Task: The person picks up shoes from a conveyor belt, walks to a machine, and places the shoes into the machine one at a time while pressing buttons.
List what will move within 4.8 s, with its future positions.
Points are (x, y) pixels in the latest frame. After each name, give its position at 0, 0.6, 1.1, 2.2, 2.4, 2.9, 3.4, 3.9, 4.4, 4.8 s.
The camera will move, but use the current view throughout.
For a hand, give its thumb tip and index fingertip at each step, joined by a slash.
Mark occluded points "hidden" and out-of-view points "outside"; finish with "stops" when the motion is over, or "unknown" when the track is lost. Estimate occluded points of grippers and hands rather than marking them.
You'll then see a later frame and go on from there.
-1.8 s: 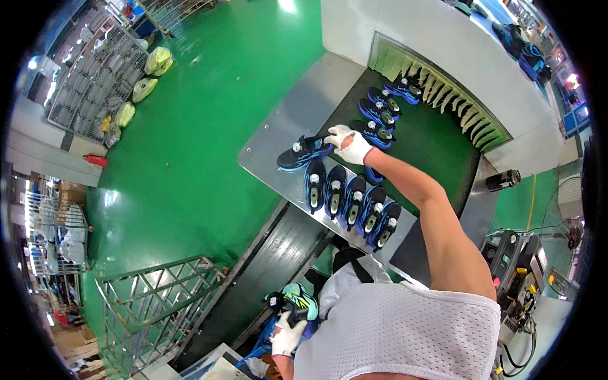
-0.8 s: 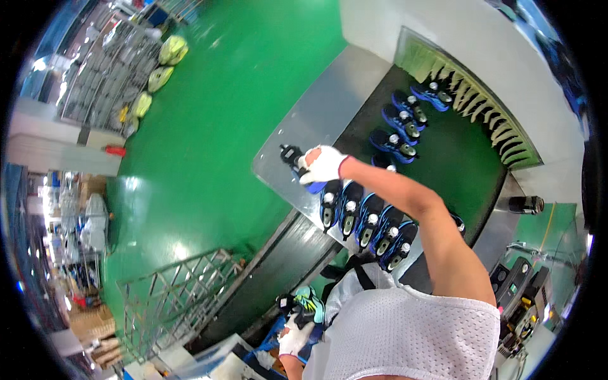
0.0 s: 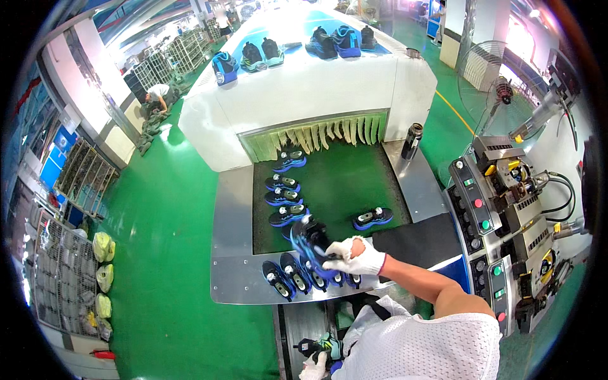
black and blue sneaker: (314, 246) (321, 108) (303, 51) (304, 57) (304, 64) (300, 49) (312, 58) (303, 86) (324, 266) (321, 314)
mint green and black sneaker: (321, 347) (315, 349) (315, 343) hidden hidden hidden (323, 328) (324, 333) (301, 331) (313, 355)
black and blue sneaker: hidden hidden hidden hidden hidden hidden hidden hidden (326, 350) (312, 370)
black sneaker with light blue stripes: (322, 43) (322, 43) (322, 43) (312, 35) (314, 32) (321, 25) (308, 29) (308, 29) hidden hidden
left hand: (323, 353)/(314, 352) (319, 351)/(308, 353) (330, 354)/(315, 349) (332, 336)/(318, 340) (328, 334)/(316, 335) (325, 341)/(313, 344) (335, 337)/(322, 335) (333, 333)/(321, 340) (320, 336)/(309, 341) (330, 362)/(322, 361)
right hand: (326, 267)/(329, 255) (335, 142)/(338, 135) (302, 58)/(310, 54) (313, 46)/(322, 40) (318, 58)/(325, 47) (305, 42)/(316, 33) (317, 45)/(321, 41) (311, 87)/(315, 91) (327, 253)/(324, 254) (337, 312)/(319, 308)

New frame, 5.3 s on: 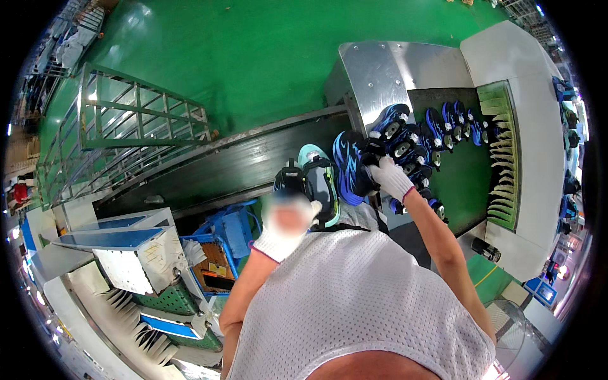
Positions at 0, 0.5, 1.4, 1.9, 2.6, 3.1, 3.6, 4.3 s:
black and blue sneaker: (353, 167) (351, 150) (309, 98) (308, 60) (311, 38) (217, 14) (160, 20) (124, 45)
mint green and black sneaker: (318, 184) (296, 183) (236, 134) (247, 60) (194, 21) (124, 70) (108, 47) (90, 75)
black and blue sneaker: (289, 185) (262, 189) (238, 168) (245, 79) (195, 34) (134, 66) (117, 31) (96, 60)
left hand: (316, 213)/(306, 212) (296, 227)/(284, 232) (236, 159)/(231, 150) (245, 74)/(242, 70) (198, 22)/(197, 24) (129, 62)/(129, 71) (106, 40)/(109, 47) (89, 71)/(94, 75)
right hand: (372, 175)/(372, 169) (368, 164)/(371, 161) (319, 122)/(325, 105) (317, 62)/(321, 67) (298, 36)/(305, 39) (219, 10)/(224, 9) (145, 7)/(144, 10) (123, 40)/(125, 38)

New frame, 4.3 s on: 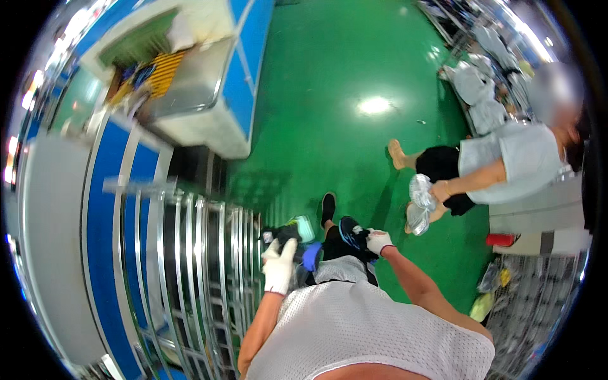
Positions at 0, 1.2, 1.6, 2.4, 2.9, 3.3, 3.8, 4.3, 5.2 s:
black and blue sneaker: (356, 237) (357, 150) (360, 68) (374, 45) (368, 23) outside outside outside outside
mint green and black sneaker: (289, 234) (283, 15) (285, 5) outside outside outside outside outside outside
black and blue sneaker: (308, 256) (300, 29) (295, 16) outside outside outside outside outside outside
left hand: (290, 242)/(283, 241) (284, 11)/(284, 12) (293, 0)/(291, 3) outside outside outside outside outside outside
right hand: (365, 239)/(368, 239) (349, 156)/(353, 161) (362, 68)/(364, 72) (373, 45)/(371, 48) (370, 24)/(373, 27) outside outside outside outside

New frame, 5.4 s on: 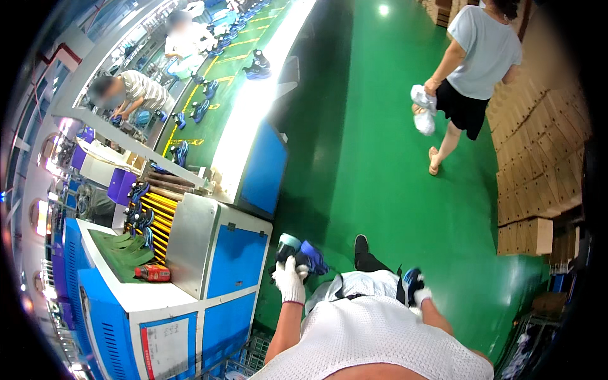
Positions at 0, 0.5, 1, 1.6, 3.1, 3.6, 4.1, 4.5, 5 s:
black and blue sneaker: (412, 285) (422, 169) (411, 163) (380, 82) (271, 56) (268, 54) (268, 54) (268, 54) hidden
mint green and black sneaker: (287, 252) (270, 144) (247, 110) (250, 111) (250, 111) (250, 111) (249, 113) (248, 111) hidden
black and blue sneaker: (311, 257) (293, 145) (267, 106) (265, 114) (265, 114) (255, 102) (253, 97) (255, 93) hidden
left hand: (291, 258)/(289, 254) (273, 138)/(272, 140) (245, 99)/(250, 97) (228, 92)/(225, 96) (350, 88)/(358, 97) (369, 108)/(376, 117) (372, 134)/(378, 142) (371, 173)/(378, 177) (393, 231)/(398, 231)
right hand: (415, 293)/(417, 293) (427, 167)/(432, 168) (410, 163)/(423, 164) (378, 72)/(380, 74) (259, 51)/(256, 56) (279, 107)/(271, 113) (259, 121)/(254, 115) (254, 119)/(255, 112) (268, 235)/(271, 232)

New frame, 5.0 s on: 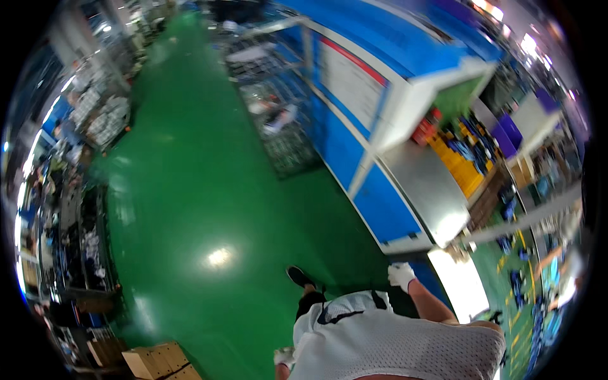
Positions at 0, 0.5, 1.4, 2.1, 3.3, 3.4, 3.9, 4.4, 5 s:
left hand: (288, 342)/(284, 343) (211, 215)/(208, 216) (169, 172)/(169, 178) (169, 112)/(170, 118) (171, 66)/(171, 70) (169, 65)/(169, 69) (170, 57)/(170, 59) (174, 47)/(173, 49) (176, 41)/(176, 43)
right hand: (389, 269)/(389, 271) (313, 230)/(313, 229) (249, 141)/(251, 140) (216, 77)/(215, 80) (207, 51)/(208, 51) (200, 43)/(201, 45) (201, 46)/(201, 47) (200, 40)/(200, 41) (196, 31)/(199, 32)

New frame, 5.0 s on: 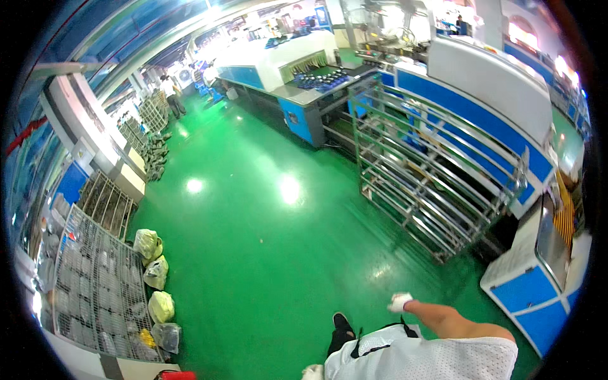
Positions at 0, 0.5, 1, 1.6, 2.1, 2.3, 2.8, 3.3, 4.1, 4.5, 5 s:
left hand: (321, 366)/(319, 365) (291, 281)/(288, 284) (285, 235)/(283, 239) (283, 183)/(283, 187) (298, 130)/(298, 134) (308, 122)/(308, 126) (325, 113)/(325, 117) (328, 110)/(330, 114) (373, 81)/(372, 85) (365, 75)/(364, 76) (344, 76)/(340, 73)
right hand: (387, 308)/(393, 303) (347, 269)/(355, 270) (335, 230)/(343, 231) (325, 169)/(330, 173) (337, 143)/(340, 147) (340, 146)/(343, 150) (351, 109)/(355, 115) (359, 94)/(362, 100) (391, 95)/(393, 100) (403, 92)/(404, 95) (403, 86)/(404, 89)

